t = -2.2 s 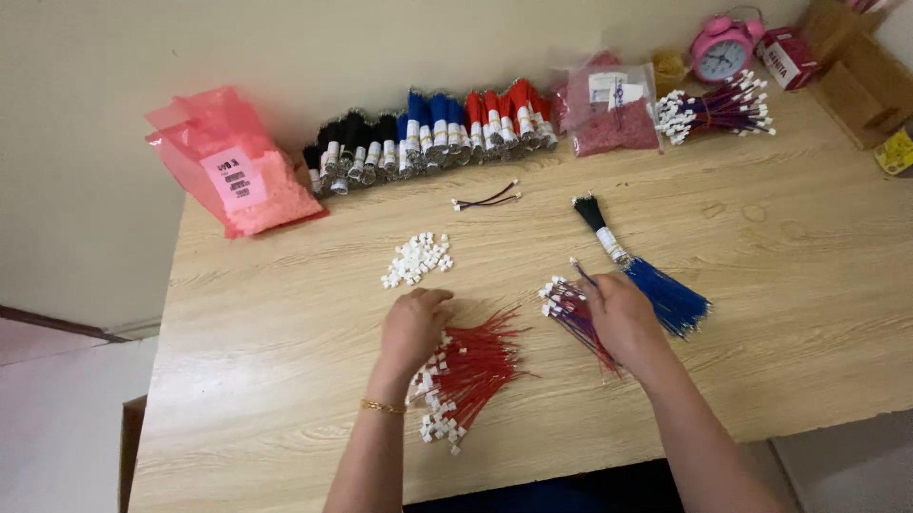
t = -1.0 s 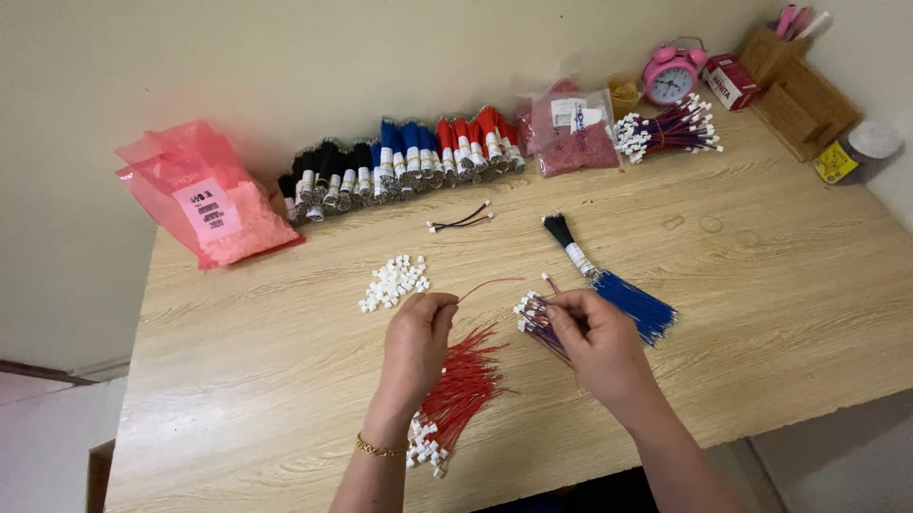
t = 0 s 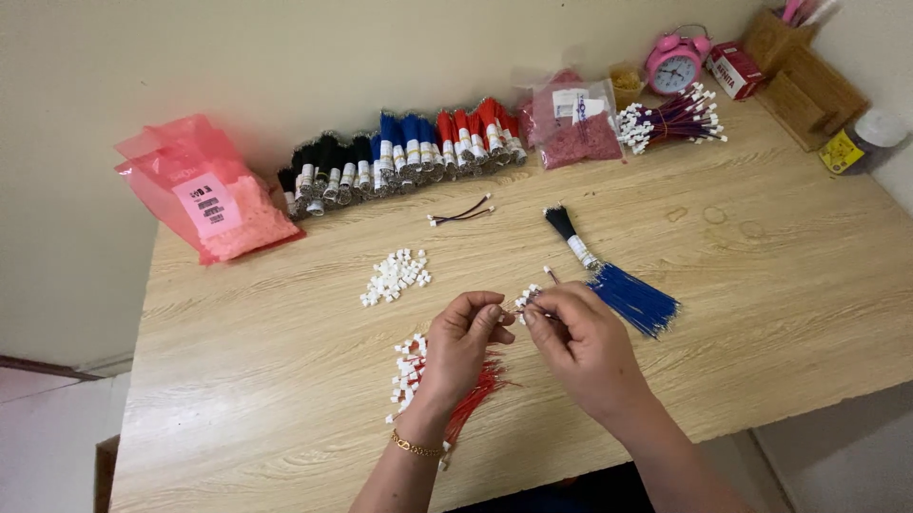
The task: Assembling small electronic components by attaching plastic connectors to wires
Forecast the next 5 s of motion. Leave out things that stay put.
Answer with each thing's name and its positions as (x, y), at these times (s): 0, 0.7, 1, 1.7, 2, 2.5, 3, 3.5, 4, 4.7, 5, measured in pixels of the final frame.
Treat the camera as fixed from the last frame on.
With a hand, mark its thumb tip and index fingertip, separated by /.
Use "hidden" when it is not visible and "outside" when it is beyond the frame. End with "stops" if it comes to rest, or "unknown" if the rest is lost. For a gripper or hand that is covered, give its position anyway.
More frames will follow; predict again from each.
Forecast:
a few blue wires: (531, 313) (534, 315) (534, 315) (522, 312) (542, 297) (522, 306) (513, 317) (507, 336) (497, 322) (509, 298) (511, 296)
red wire with white connector: (508, 313) (507, 317) (508, 316) (505, 316) (536, 303) hidden hidden hidden hidden hidden hidden
red wire with white connector: hidden hidden hidden hidden hidden hidden hidden (399, 385) (374, 375) (495, 304) (498, 302)
left hand: (493, 307)/(500, 299) (497, 318)/(491, 296) (496, 318)/(489, 296) (493, 319)/(491, 294) (428, 346)/(427, 329) (430, 355)/(430, 345) (445, 368)/(444, 361) (399, 406)/(388, 380) (362, 390)/(362, 378) (486, 307)/(492, 294) (488, 307)/(491, 292)
right hand: (528, 314)/(530, 312) (522, 316)/(521, 318) (521, 321)/(523, 329) (518, 318)/(518, 317) (542, 302)/(545, 301) (523, 306)/(525, 303) (514, 325)/(509, 319) (510, 341)/(507, 336) (502, 329)/(497, 322) (515, 304)/(513, 307) (516, 302)/(516, 313)

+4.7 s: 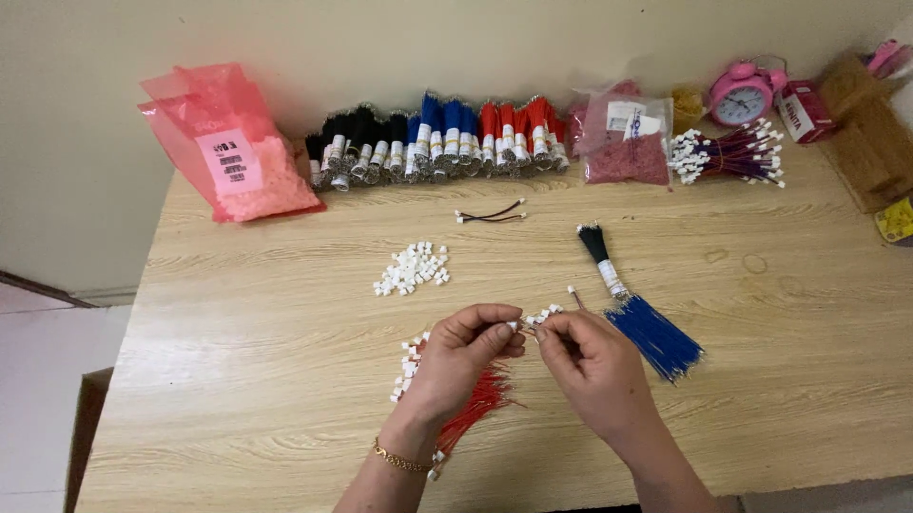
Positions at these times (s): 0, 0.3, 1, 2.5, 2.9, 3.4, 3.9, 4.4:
pile of red-and-blue wire assemblies: (553, 315) (553, 315) (553, 315) (587, 345) (576, 333) (561, 287) (555, 262) (551, 245)
black wire bundle with white wrap: (602, 261) (602, 261) (602, 261) (602, 261) (608, 248) (647, 251) stops
pile of loose blue wires: (655, 336) (655, 336) (655, 336) (643, 318) (668, 333) stops
left hand: (509, 330)/(517, 316) (511, 329)/(517, 313) (527, 336)/(533, 325) (567, 347)/(585, 338) (547, 341)/(571, 324) (547, 293)/(562, 286) (539, 268)/(550, 255) (567, 352)/(578, 320)
right hand: (544, 336)/(541, 338) (545, 333)/(543, 345) (543, 334)/(546, 345) (642, 319)/(648, 319) (610, 264)/(627, 267) (648, 270)/(666, 265) (637, 345)/(646, 341) (615, 353)/(628, 348)

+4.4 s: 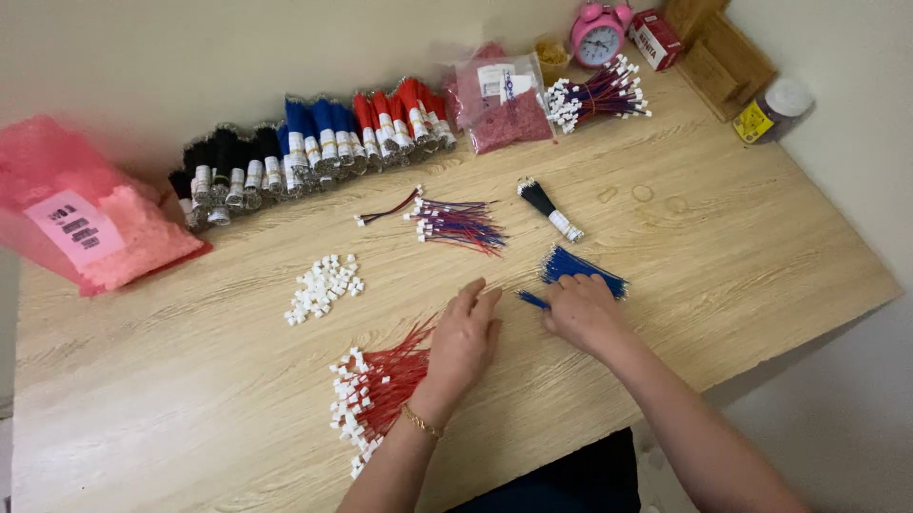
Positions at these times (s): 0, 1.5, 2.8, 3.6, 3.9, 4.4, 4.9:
small bunch of blue wires: (535, 299) (506, 322) (455, 335) (464, 334) (462, 332) (481, 312) (477, 305)
red wire with white connector: hidden (355, 342) (422, 336) (433, 340) (439, 336) (469, 323) (471, 308)
left hand: (495, 326)/(497, 293) (347, 354)/(346, 341) (408, 348)/(409, 335) (423, 347)/(423, 335) (433, 339)/(435, 327) (354, 364)/(348, 347) (358, 363)/(358, 352)
right hand: (544, 311)/(554, 303) (492, 328)/(494, 330) (434, 343)/(435, 337) (451, 344)/(456, 338) (444, 338)/(448, 330) (482, 316)/(487, 318) (471, 313)/(476, 308)

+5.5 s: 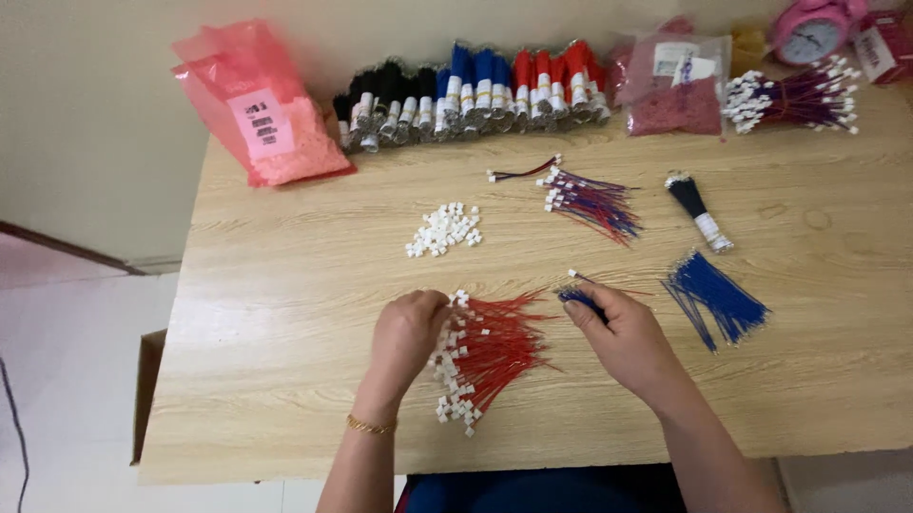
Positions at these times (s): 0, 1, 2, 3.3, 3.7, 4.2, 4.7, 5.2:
small bunch of blue wires: (582, 302) (597, 301) (589, 304) (604, 285) (662, 265) (566, 300) (574, 302) (581, 303)
red wire with white connector: (459, 304) (557, 299) (560, 298) (590, 289) (603, 301) hidden hidden hidden
red wire with white connector: hidden hidden hidden hidden (470, 313) (505, 285) (545, 297) (547, 297)
left hand: (452, 316)/(450, 311) (546, 295)/(554, 293) (543, 300)/(551, 295) (443, 305)/(442, 284) (460, 326)/(461, 318) (477, 300)/(482, 285) (539, 302)/(543, 298) (534, 303)/(541, 291)
right hand: (573, 301)/(567, 295) (572, 299)/(566, 297) (566, 305)/(574, 310) (603, 293)/(606, 300) (645, 255)/(638, 253) (554, 307)/(554, 301) (551, 308)/(553, 305) (556, 305)/(563, 301)

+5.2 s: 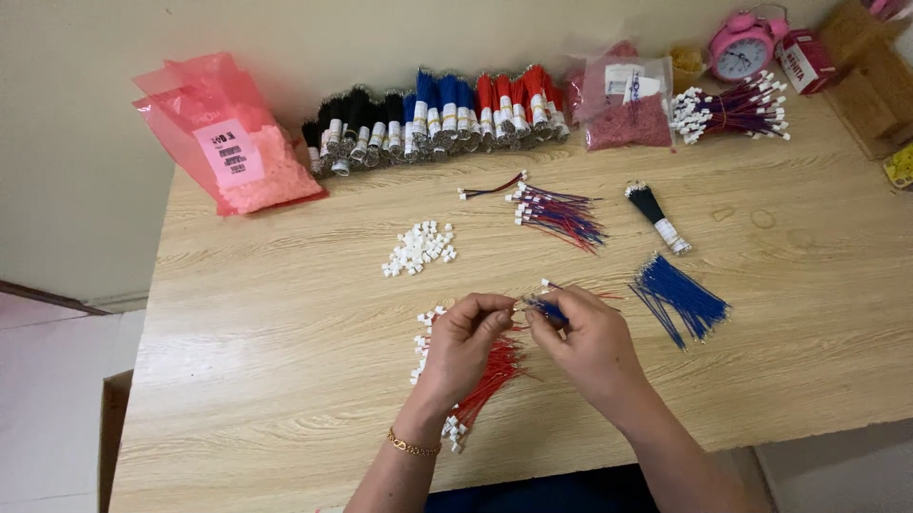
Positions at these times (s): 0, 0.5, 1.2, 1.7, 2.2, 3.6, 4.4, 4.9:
small bunch of blue wires: (549, 311) (545, 313) (538, 317) (573, 291) (595, 285) (564, 309) (561, 301) (558, 302)
red wire with white connector: (518, 308) (517, 318) (520, 322) (557, 298) hidden hidden hidden hidden
red wire with white connector: hidden hidden hidden hidden (446, 344) (530, 310) stops
left hand: (506, 314)/(512, 302) (507, 319)/(515, 306) (513, 325)/(520, 314) (427, 335)/(431, 322) (435, 354)/(436, 344) (523, 310)/(526, 308) (519, 302)/(523, 293) (522, 308)/(526, 299)
right hand: (526, 315)/(533, 310) (531, 317)/(536, 313) (524, 324)/(530, 316) (570, 295)/(572, 301) (587, 285)/(590, 294) (536, 311)/(540, 306) (541, 301)/(547, 296) (545, 304)/(550, 300)

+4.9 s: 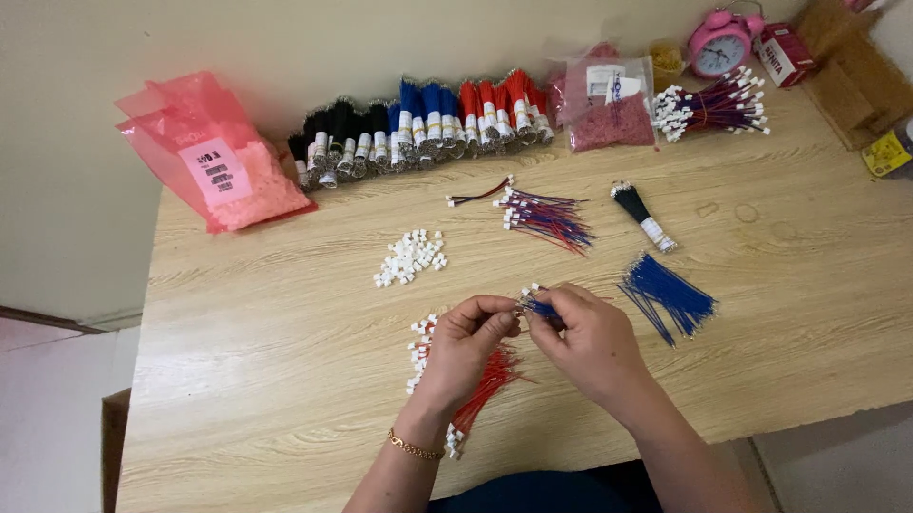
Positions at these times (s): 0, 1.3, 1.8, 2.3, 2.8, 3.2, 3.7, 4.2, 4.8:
small bunch of blue wires: (544, 309) (578, 273) (582, 277) (565, 288) (552, 303) (565, 298) (555, 305) (549, 307) (578, 277)
red wire with white connector: (519, 312) (546, 307) (546, 307) hidden hidden hidden hidden hidden hidden
red wire with white connector: hidden (444, 323) (464, 303) (515, 292) (527, 301) (526, 300) (524, 304) (525, 303) (536, 308)
left hand: (510, 316)/(514, 307) (441, 336)/(435, 326) (441, 325)/(438, 318) (493, 306)/(495, 294) (525, 304)/(524, 300) (519, 302)/(522, 292) (515, 307)/(512, 287) (521, 307)/(518, 291) (438, 324)/(437, 318)
right hand: (531, 312)/(536, 308) (570, 273)/(561, 275) (570, 284)/(560, 279) (555, 290)/(551, 302) (542, 310)/(536, 313) (546, 302)/(546, 300) (536, 311)/(538, 306) (533, 310)/(535, 302) (569, 279)/(562, 284)

